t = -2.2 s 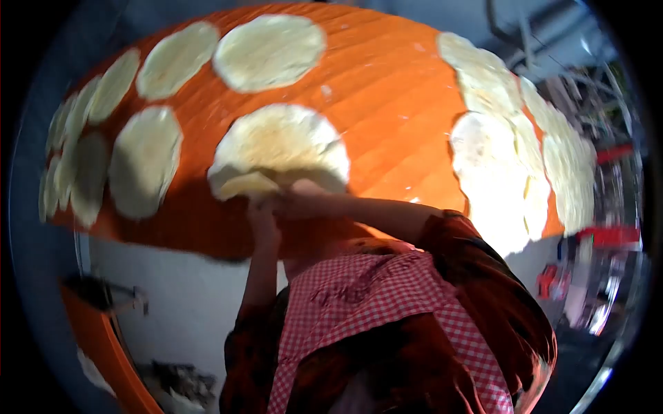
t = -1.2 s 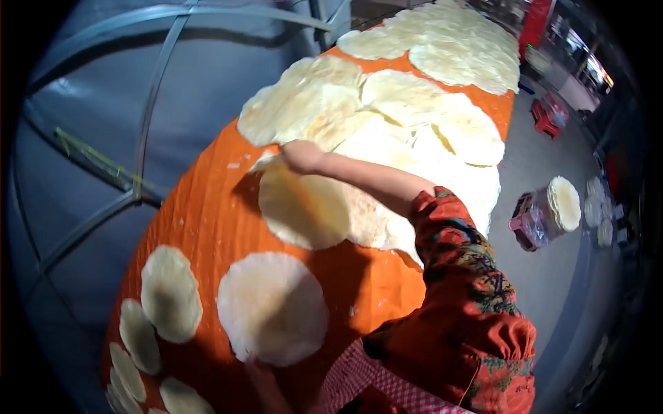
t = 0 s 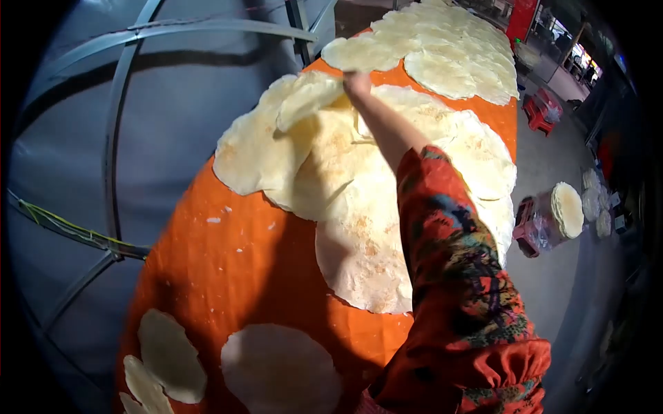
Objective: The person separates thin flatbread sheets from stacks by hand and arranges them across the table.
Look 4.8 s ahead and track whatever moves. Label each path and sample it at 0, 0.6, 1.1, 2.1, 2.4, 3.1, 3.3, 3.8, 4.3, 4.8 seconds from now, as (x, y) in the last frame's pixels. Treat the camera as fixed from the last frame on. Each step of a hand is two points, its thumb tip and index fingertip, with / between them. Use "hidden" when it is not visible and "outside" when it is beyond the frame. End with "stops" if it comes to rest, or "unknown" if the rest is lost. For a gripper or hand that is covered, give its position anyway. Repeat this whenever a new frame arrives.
thin round flatbread sheet: (311, 99) (341, 104) stops
thin round flatbread sheet: (280, 373) (279, 373) (257, 380) (308, 231) (308, 231) (308, 231) (308, 231) hidden hidden hidden
stack of flatbread sheets: (171, 355) (171, 355) (171, 355) (172, 354) (183, 370) outside (260, 404) (259, 404) (261, 403) outside
thin round flatbread sheet: hidden hidden hidden hidden hidden hidden hidden (304, 240) (375, 270) (375, 270)
left hand: outside/(275, 412) outside outside outside outside outside outside outside outside outside
right hand: (346, 77)/(345, 75) (350, 149)/(347, 134) (236, 402)/(231, 396) (178, 356)/(180, 352) (176, 382)/(174, 376) outside (303, 313)/(301, 302) (340, 219)/(344, 220) (343, 344)/(337, 331) outside

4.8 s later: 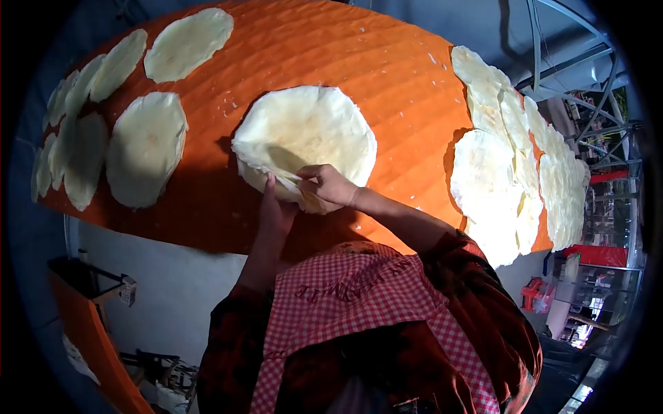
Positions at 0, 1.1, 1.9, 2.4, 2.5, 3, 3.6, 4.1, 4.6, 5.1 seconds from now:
stack of flatbread sheets: (306, 148) (297, 165) (312, 157) (297, 164) (297, 163) (306, 162) (309, 161) (300, 162) (301, 165) (295, 166)
thin round flatbread sheet: (306, 140) (322, 111) (369, 53) (485, 179) stops
thin round flatbread sheet: hidden hidden hidden (297, 151) (297, 150) (307, 147) (462, 106) stops
thin round flatbread sheet: hidden hidden hidden hidden hidden hidden hidden (300, 151) (319, 137) (463, 29)
left hand: (267, 176)/(286, 169) (273, 196)/(277, 189) (278, 203)/(272, 191) (266, 196)/(273, 187) (265, 195)/(273, 186) (284, 214)/(277, 202) (251, 208)/(264, 193) (268, 194)/(275, 183) (266, 201)/(275, 196) (254, 216)/(262, 204)
right hand: (305, 185)/(298, 178) (375, 111)/(374, 107) (394, 98)/(391, 98) (297, 201)/(296, 200) (296, 195)/(295, 191) (302, 183)/(300, 179) (493, 138)/(504, 139) (300, 194)/(296, 186) (307, 154)/(308, 154) (487, 60)/(485, 63)

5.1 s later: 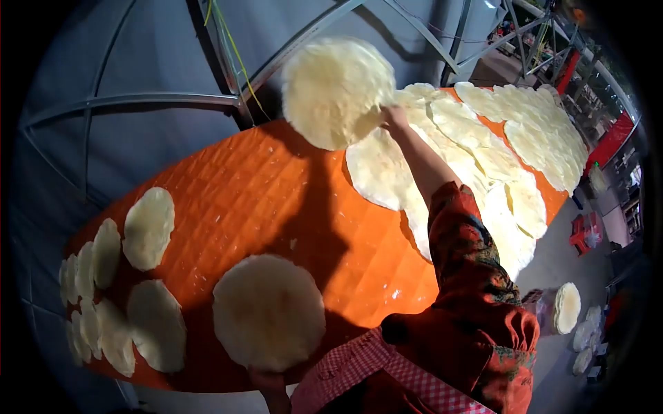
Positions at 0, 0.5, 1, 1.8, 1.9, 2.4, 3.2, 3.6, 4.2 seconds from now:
stack of flatbread sheets: (268, 313) (263, 308) (253, 321) (421, 291) (426, 286) (429, 275) stops
thin round flatbread sheet: (338, 93) (387, 172) stops
stack of flatbread sheets: (156, 325) (156, 325) (156, 325) (156, 325) (156, 325) (156, 325) (114, 316) (197, 338) (204, 335)
left hand: (253, 364)/(257, 352) (258, 352)/(262, 342) (244, 353)/(247, 336) (258, 372)/(253, 366) (259, 370)/(254, 364) (264, 386)/(261, 377) (142, 373)/(146, 358) (177, 351)/(190, 344) (189, 353)/(191, 341)
right hand: (379, 105)/(380, 107) (284, 360)/(268, 338) (278, 329)/(268, 322) (465, 287)/(465, 279) (471, 277)/(471, 271) (289, 327)/(285, 319) (102, 325)/(105, 318) (188, 368)/(190, 354) (192, 354)/(196, 347)

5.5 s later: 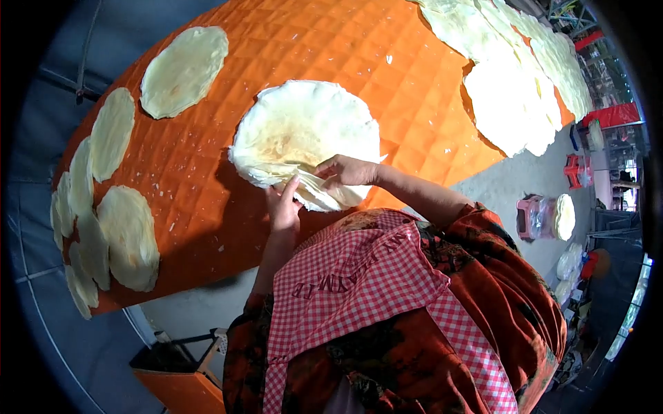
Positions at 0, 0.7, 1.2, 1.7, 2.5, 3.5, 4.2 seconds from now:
stack of flatbread sheets: (306, 144) (310, 144) (303, 152) (266, 187) (262, 177) (236, 197) (245, 208)
thin round flatbread sheet: (306, 137) (309, 137) (317, 130) (378, 101) (446, 58) stops
thin round flatbread sheet: hidden hidden hidden hidden (266, 178) (281, 131) (471, 125)
left hand: (298, 179)/(281, 168) (302, 191)/(278, 171) (278, 192)/(269, 178) (224, 227)/(232, 217) (234, 206)/(234, 193) (218, 238)/(227, 227) (200, 235)/(204, 226)
right hand: (325, 190)/(311, 179) (319, 184)/(313, 177) (322, 140)/(318, 140) (431, 81)/(428, 82) (267, 220)/(265, 195) (324, 101)/(323, 100) (525, 122)/(525, 123)

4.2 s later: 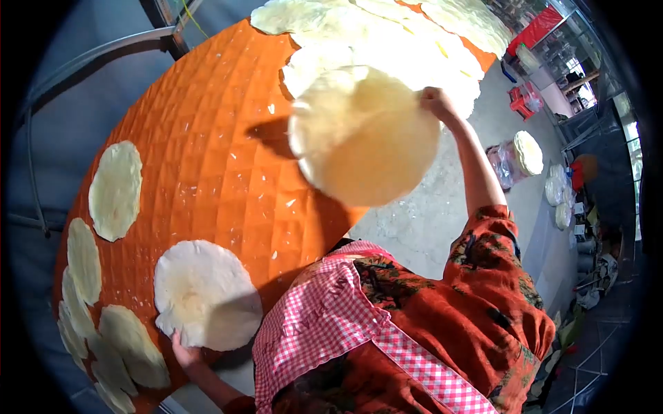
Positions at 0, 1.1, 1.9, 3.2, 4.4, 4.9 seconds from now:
stack of flatbread sheets: (207, 295) (237, 50) (258, 61) (258, 61) hidden hidden
thin round flatbread sheet: (365, 137) (353, 145) stops
stack of flatbread sheets: (115, 190) (115, 190) (116, 194) (185, 231) (195, 253) (195, 248)
thin round flatbread sheet: hidden hidden hidden (171, 236) (254, 43) (249, 66)
left hand: (176, 332)/(179, 323) (169, 266)/(166, 267) (171, 262)/(166, 263) (154, 286)/(164, 263) (177, 310)/(180, 297) (180, 302)/(187, 289)
right hand: (419, 102)/(421, 103) (282, 27)/(283, 22) (118, 173)/(123, 172) (183, 272)/(177, 261) (294, 10)/(296, 15) (200, 270)/(189, 248)

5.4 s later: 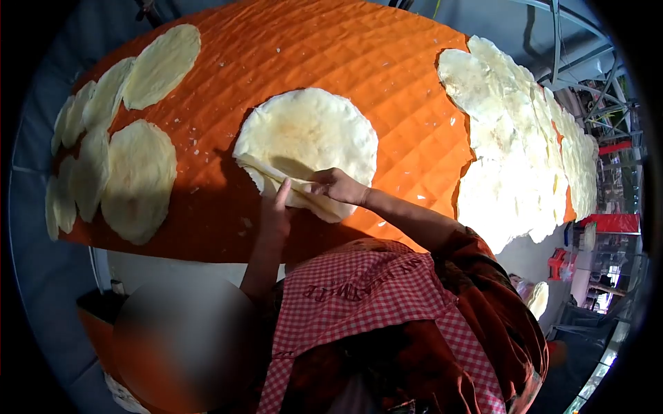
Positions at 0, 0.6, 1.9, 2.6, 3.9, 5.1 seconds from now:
stack of flatbread sheets: (307, 153) (307, 152) (312, 161) (302, 179) (298, 164) (299, 160)
thin round flatbread sheet: (308, 143) (308, 143) (313, 156) (418, 76) (459, 89) (459, 89)
left hand: (286, 180)/(285, 171) (285, 182)/(289, 174) (282, 185)/(283, 179) (245, 205)/(248, 197) (280, 161)/(283, 152) (249, 190)/(255, 182)
right hand: (313, 190)/(308, 182) (310, 178)/(307, 177) (300, 189)/(295, 184) (453, 53)/(453, 59) (334, 144)/(325, 137) (307, 207)/(296, 197)

